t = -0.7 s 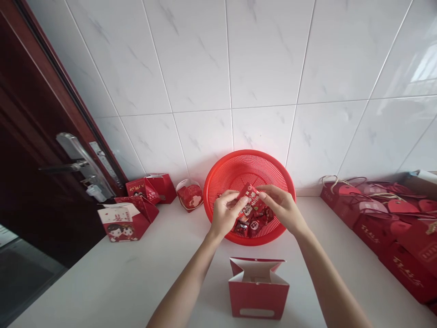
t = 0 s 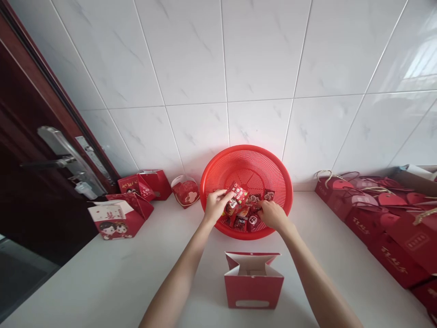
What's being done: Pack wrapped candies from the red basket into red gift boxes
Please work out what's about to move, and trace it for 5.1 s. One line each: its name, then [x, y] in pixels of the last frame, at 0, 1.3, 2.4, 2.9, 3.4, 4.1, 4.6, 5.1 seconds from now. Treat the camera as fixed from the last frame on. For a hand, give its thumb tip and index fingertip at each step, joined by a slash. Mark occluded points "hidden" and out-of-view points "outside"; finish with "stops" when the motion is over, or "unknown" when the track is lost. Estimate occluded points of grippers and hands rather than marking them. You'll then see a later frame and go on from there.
square red candy packet: [238, 194] [221, 189] [228, 190] [254, 194] [256, 195] stops
left hand: [236, 193]/[234, 198] [218, 186]/[217, 190] [224, 189]/[224, 190] [220, 198]/[222, 189] [223, 215]/[225, 196] [229, 201]/[228, 187] [222, 215]/[228, 191] [224, 213]/[229, 192]
right hand: [263, 211]/[258, 212] [238, 211]/[237, 199] [239, 200]/[237, 194] [247, 190]/[246, 192] [249, 193]/[251, 194] stops

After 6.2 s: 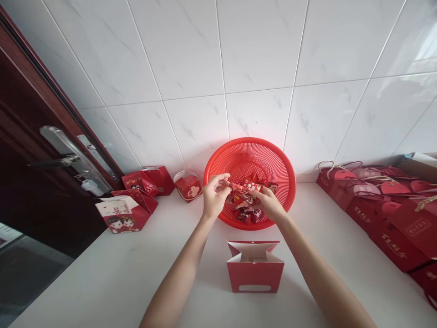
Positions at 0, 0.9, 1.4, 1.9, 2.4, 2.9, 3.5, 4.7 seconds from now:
square red candy packet: [253, 188] [256, 181] [256, 178] [257, 183] [257, 184] [257, 179] [260, 181] [263, 179]
red and white patterned candy packet: [234, 186] [238, 186] [239, 185] [240, 181] [242, 183] [241, 186] [242, 188] [242, 198]
left hand: [229, 186]/[230, 176] [241, 187]/[238, 179] [242, 187]/[238, 177] [240, 186]/[233, 182] [242, 188]/[237, 177] [240, 190]/[242, 190] [246, 191]/[242, 180] [239, 194]/[240, 186]
right hand: [246, 188]/[247, 188] [247, 188]/[248, 184] [252, 183]/[250, 184] [254, 179]/[251, 182] [251, 182]/[248, 184] [254, 180]/[249, 183] [251, 185]/[250, 182] [261, 175]/[253, 178]

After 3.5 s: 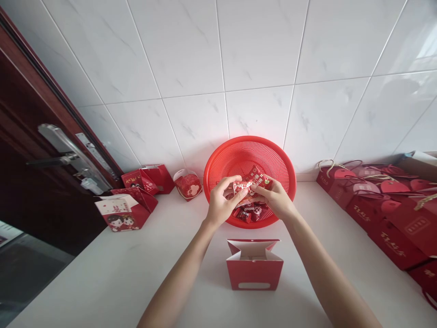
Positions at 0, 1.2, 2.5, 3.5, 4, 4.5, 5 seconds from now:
square red candy packet: [259, 179] [263, 178] [258, 184] [258, 184] [256, 187] [281, 220] [272, 236]
red and white patterned candy packet: [242, 187] [242, 196] [243, 196] [245, 195] [243, 198] [258, 236] [251, 244]
left hand: [245, 190]/[242, 178] [238, 193]/[239, 184] [244, 186]/[239, 179] [242, 187]/[239, 178] [246, 187]/[240, 176] [240, 264]/[246, 267] [250, 257]/[254, 228]
right hand: [251, 184]/[250, 181] [260, 173]/[253, 176] [249, 193]/[248, 182] [252, 182]/[246, 183] [251, 197]/[249, 189] [272, 229]/[266, 223] [265, 234]/[252, 239]

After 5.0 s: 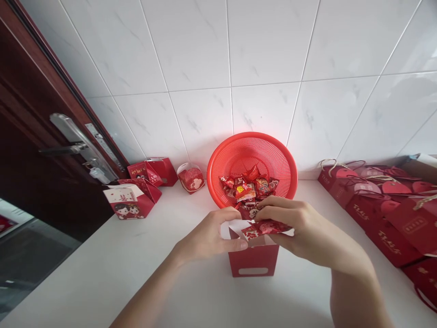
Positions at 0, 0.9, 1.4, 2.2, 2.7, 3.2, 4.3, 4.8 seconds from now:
red gift box with oval window: [253, 255] [252, 255] [254, 254] [253, 254] [254, 254] [254, 254] [258, 252] [243, 220]
square red candy packet: [272, 226] [266, 233] [275, 217] [271, 234] [263, 210] [258, 236] hidden hidden
left hand: [250, 246]/[255, 220] [251, 251]/[255, 216] [251, 249]/[256, 218] [250, 250]/[254, 217] [250, 247]/[254, 217] [249, 253]/[255, 216] [249, 252]/[259, 219] [225, 203]/[228, 190]
right hand: [266, 224]/[253, 228] [259, 235]/[256, 243] [270, 223]/[264, 222] [267, 240]/[266, 242] [261, 224]/[261, 222] [255, 241]/[248, 245] [263, 221]/[252, 222] [264, 195]/[257, 188]

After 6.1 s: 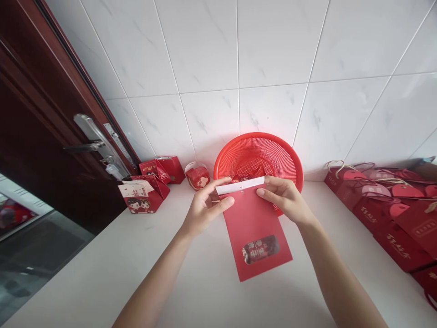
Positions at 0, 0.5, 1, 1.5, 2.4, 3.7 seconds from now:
red gift box with oval window: [253, 228] [249, 223] [248, 223] [248, 225] [240, 213] [271, 235]
left hand: [235, 198]/[233, 180] [235, 194]/[232, 181] [234, 193]/[234, 187] [234, 195]/[235, 193] [225, 186]/[229, 187] [249, 210]/[251, 222]
right hand: [258, 189]/[251, 189] [252, 181]/[249, 182] [256, 182]/[251, 183] [251, 184]/[249, 184] [253, 183]/[249, 189] [286, 199]/[280, 209]

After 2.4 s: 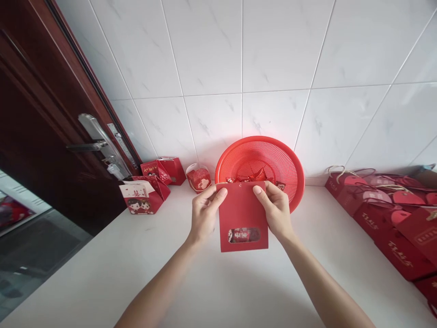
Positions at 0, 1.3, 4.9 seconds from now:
red gift box with oval window: [242, 217] [273, 240] hidden
left hand: [228, 189]/[231, 190] [251, 213]/[253, 226] [126, 184]/[129, 177]
right hand: [256, 186]/[252, 193] [289, 204]/[282, 213] unknown

